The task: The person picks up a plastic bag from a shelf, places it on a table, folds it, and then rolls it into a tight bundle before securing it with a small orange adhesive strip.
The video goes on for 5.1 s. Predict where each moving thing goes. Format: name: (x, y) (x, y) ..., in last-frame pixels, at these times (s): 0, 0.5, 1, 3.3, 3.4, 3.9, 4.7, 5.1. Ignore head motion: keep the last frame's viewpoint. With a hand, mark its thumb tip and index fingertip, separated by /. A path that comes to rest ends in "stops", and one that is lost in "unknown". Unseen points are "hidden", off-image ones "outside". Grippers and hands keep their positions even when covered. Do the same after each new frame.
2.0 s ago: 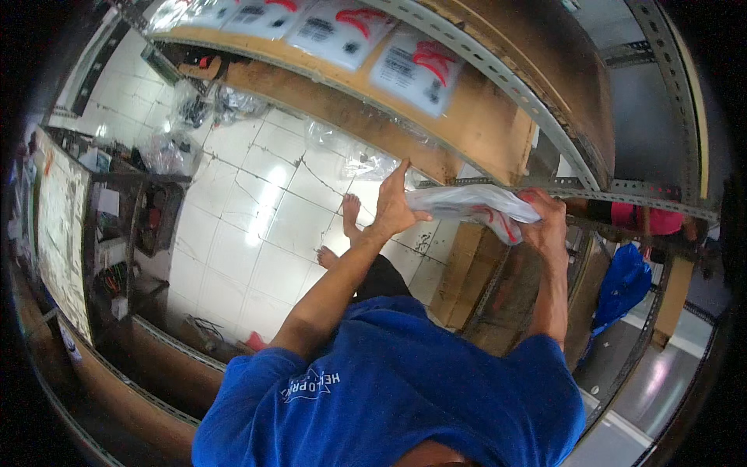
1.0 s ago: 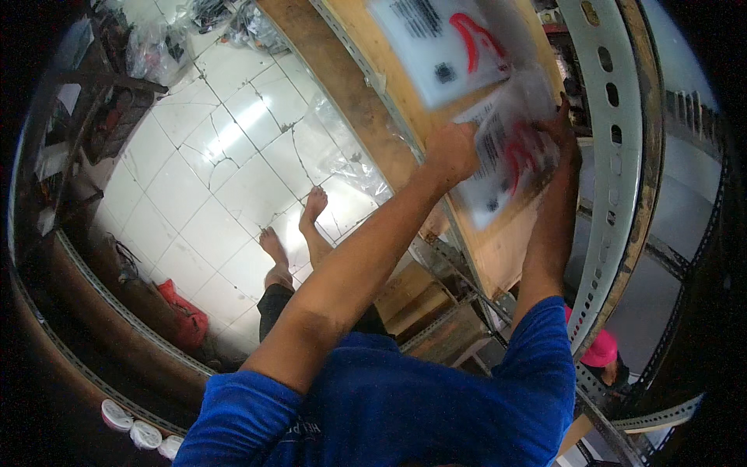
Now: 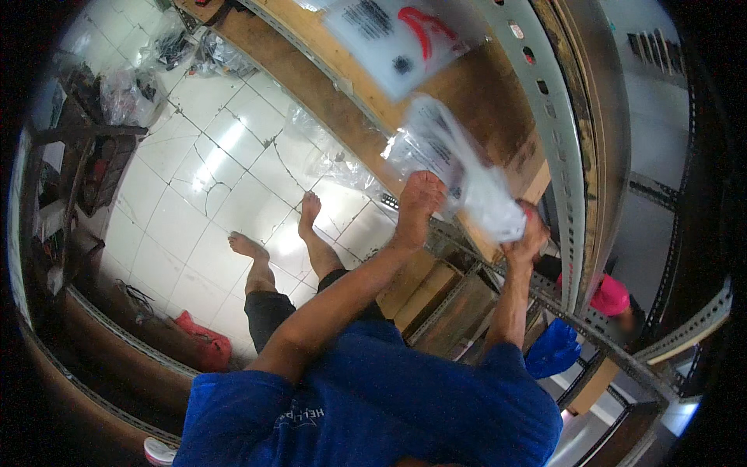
stack of clear plastic bags with red print: (458, 169) (354, 309) (75, 288) hidden hidden hidden hidden hidden
left hand: (435, 187)/(437, 180) (317, 245)/(330, 233) (47, 270)/(39, 244) unknown
right hand: (497, 220)/(516, 203) (393, 363)/(382, 353) (122, 303)/(109, 310) unknown

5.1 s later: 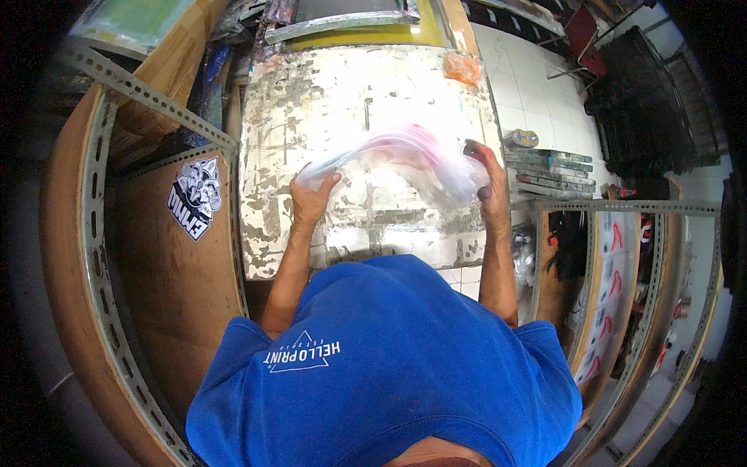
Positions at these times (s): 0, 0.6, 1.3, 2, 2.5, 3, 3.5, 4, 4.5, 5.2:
stack of clear plastic bags with red print: (394, 149) (391, 151) (385, 154) (409, 143) (410, 138) (405, 144) (401, 152) (405, 125) (405, 110) (411, 127)
left hand: (338, 175)/(330, 164) (337, 173)/(329, 166) (338, 165)/(334, 157) (366, 135)/(360, 129) (364, 132)/(358, 127) (360, 139)/(353, 123) (358, 146)/(355, 138) (346, 127)/(344, 120) (356, 130)/(348, 125) (365, 129)/(348, 108)
right hand: (484, 190)/(472, 144) (427, 185)/(433, 120) (451, 145)/(448, 137) (450, 114)/(443, 111) (437, 134)/(462, 95) (449, 138)/(473, 127) (441, 141)/(453, 128) (448, 139)/(463, 120) (444, 147)/(460, 132) (457, 130)/(459, 124)

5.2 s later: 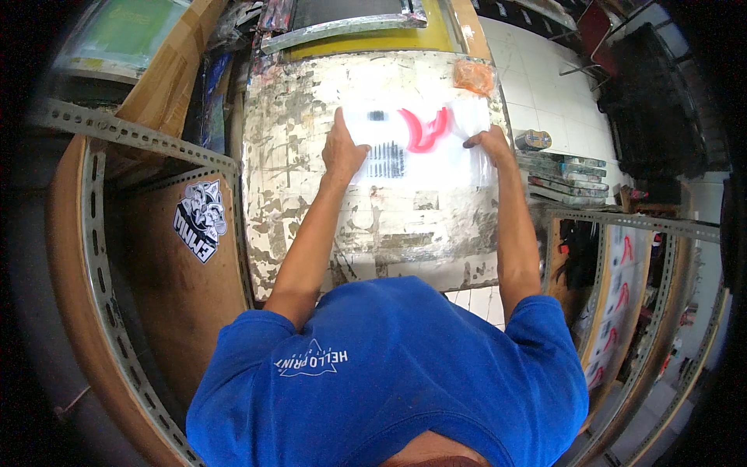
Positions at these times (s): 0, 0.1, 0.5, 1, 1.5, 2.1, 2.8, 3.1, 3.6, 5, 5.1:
left hand: (369, 145)/(351, 122) (371, 154)/(355, 123) (366, 194)/(372, 150) (373, 174)/(373, 154) (373, 176)/(372, 154) (368, 190)/(375, 168) (375, 183)/(381, 162) (417, 216)/(422, 196) (478, 297)/(481, 283) (429, 364)/(418, 349) (423, 364)/(415, 349)
right hand: (467, 143)/(469, 135) (467, 144)/(469, 136) (467, 144)/(470, 138) (472, 127)/(497, 117) (435, 128)/(425, 110) (442, 191)/(449, 153) (469, 246)/(484, 230) (501, 331)/(517, 325) (574, 363)/(587, 365) (605, 371)/(612, 368) (603, 376)/(611, 373)

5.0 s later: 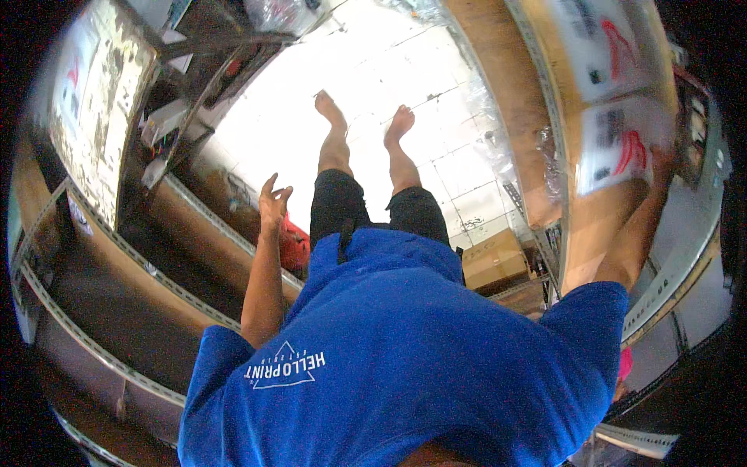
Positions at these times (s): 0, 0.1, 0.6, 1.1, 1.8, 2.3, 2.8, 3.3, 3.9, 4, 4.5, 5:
stack of clear plastic bags with red print: (621, 145) (617, 147) (604, 159) (596, 51) (593, 49) (579, 59) (266, 173) (84, 222) (113, 137) (117, 133) (121, 122) (90, 128)
left hand: (289, 191)/(274, 178) (290, 193)/(277, 179) (301, 200)/(288, 185) (307, 218)/(294, 207) (312, 228)/(297, 217) (317, 187)/(306, 174) (250, 115)/(302, 117) (106, 201)/(113, 164) (124, 163)/(125, 156) (127, 163)/(128, 155) (114, 144)/(120, 139) (90, 161)/(94, 154)
right hand: (649, 145)/(660, 140) (648, 155)/(660, 150) (644, 123)/(655, 117) (641, 49)/(650, 43) (638, 41)/(645, 34) (614, 115)/(626, 98) (254, 286)/(181, 244) (65, 261)/(62, 268) (126, 103)/(120, 114) (136, 98)/(123, 113) (132, 103)/(147, 51) (109, 111)/(105, 72)

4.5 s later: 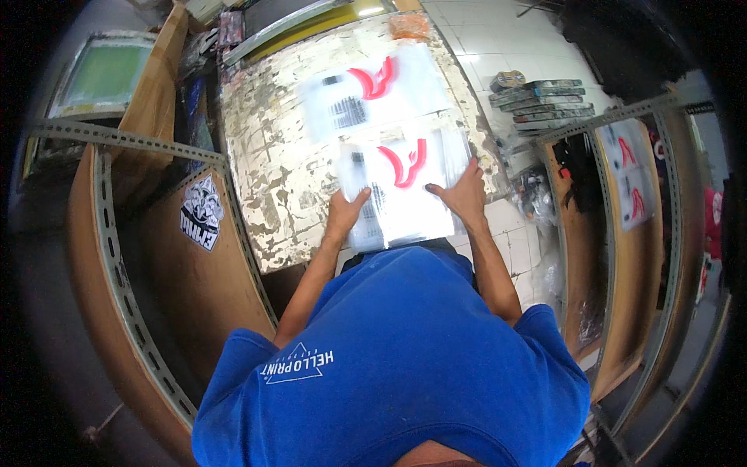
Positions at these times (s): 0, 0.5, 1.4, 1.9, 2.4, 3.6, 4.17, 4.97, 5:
stack of clear plastic bags with red print: (403, 184) (397, 161) (387, 153) (388, 140) (363, 93) (365, 94) (385, 86) stops
left hand: (368, 190)/(360, 188) (345, 181)/(344, 177) (341, 177)/(334, 170) (334, 167)/(331, 163) (322, 115)/(322, 115) (340, 151)/(332, 114) (341, 149)/(332, 114) (330, 143)/(325, 118) (331, 142)/(327, 117)
right hand: (435, 184)/(476, 162) (451, 179)/(477, 152) (436, 172)/(445, 159) (436, 150)/(447, 136) (407, 84)/(413, 76) (405, 85)/(424, 53) (400, 125)/(383, 110) (356, 107)/(362, 84) (359, 106)/(367, 82)

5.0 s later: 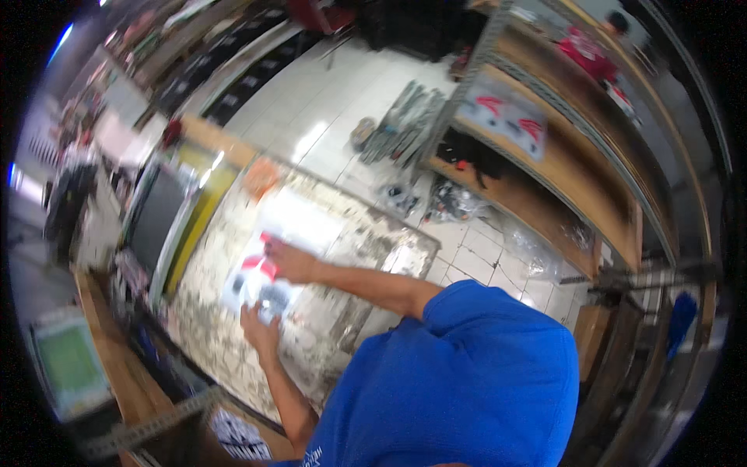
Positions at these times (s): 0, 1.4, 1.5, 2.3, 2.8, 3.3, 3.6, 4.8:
left hand: (280, 316)/(260, 299) (252, 233)/(246, 222) (252, 232)/(247, 222) (252, 229)/(248, 223) (257, 226)/(251, 216) (263, 226)/(254, 212) (264, 230)/(255, 219) (243, 324)/(221, 328)
right hand: (277, 275)/(267, 250) (288, 274)/(290, 270) (290, 271)/(292, 269) (299, 275)/(300, 268) (290, 273)/(300, 258) (287, 253)/(313, 239) (302, 255)/(334, 238) (488, 314)/(512, 301)

